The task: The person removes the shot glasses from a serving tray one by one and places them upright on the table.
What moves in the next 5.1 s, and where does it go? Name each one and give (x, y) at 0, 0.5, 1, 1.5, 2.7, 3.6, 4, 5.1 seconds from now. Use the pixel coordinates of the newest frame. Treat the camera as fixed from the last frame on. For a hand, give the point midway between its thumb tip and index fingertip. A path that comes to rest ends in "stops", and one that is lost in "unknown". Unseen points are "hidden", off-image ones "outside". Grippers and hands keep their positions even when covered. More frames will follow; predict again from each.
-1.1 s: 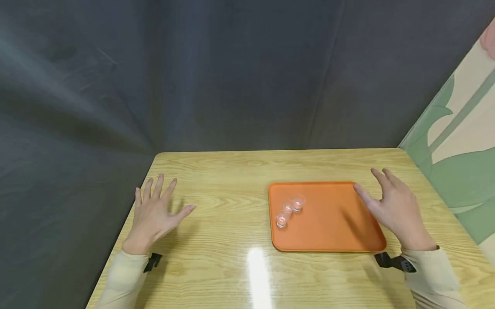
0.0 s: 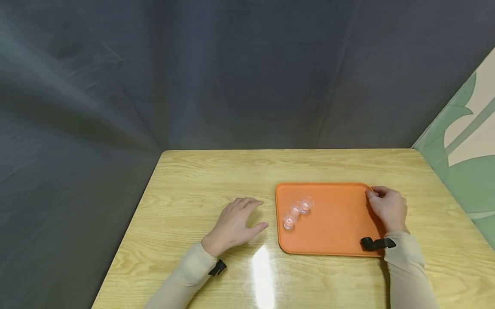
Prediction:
clear shot glass: (289, 222) (289, 222) (289, 219) (281, 218) (186, 195) stops
left hand: (271, 213) (295, 219) (296, 218) (288, 218) (190, 190) (188, 189) (190, 186) (287, 207)

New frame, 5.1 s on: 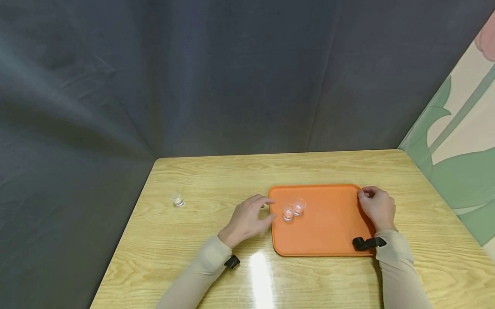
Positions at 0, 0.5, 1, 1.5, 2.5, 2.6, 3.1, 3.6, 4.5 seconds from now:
clear shot glass: (288, 214) (288, 214) (288, 211) (287, 211) (241, 204) (232, 202) (195, 193) (190, 198) (189, 196)
left hand: (281, 208) (296, 210) (298, 208) (300, 209) (250, 195) (241, 193) (203, 185) (197, 190) (201, 187)

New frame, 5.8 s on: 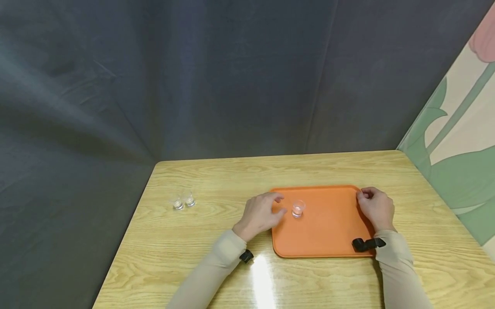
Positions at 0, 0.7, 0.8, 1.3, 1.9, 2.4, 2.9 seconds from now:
clear shot glass: (298, 209) (297, 208) (297, 207) (284, 207) (233, 210) (197, 211) (186, 211)
left hand: (291, 203) (309, 204) (309, 204) (295, 202) (243, 207) (205, 205) (192, 205)

